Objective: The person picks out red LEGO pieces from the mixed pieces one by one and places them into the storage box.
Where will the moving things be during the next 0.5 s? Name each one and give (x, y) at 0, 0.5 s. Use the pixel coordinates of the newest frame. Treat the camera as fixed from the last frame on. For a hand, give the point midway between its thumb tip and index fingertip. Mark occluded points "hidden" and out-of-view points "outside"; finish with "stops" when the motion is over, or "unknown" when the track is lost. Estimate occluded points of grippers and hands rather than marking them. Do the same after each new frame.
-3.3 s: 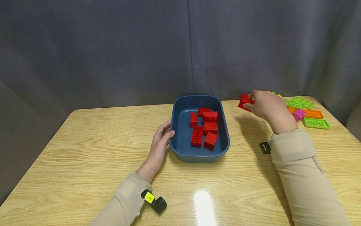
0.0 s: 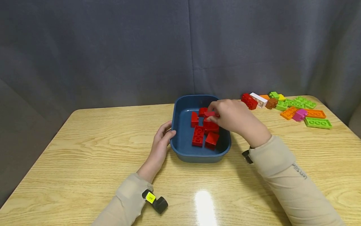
right hand: (209, 116) (220, 104)

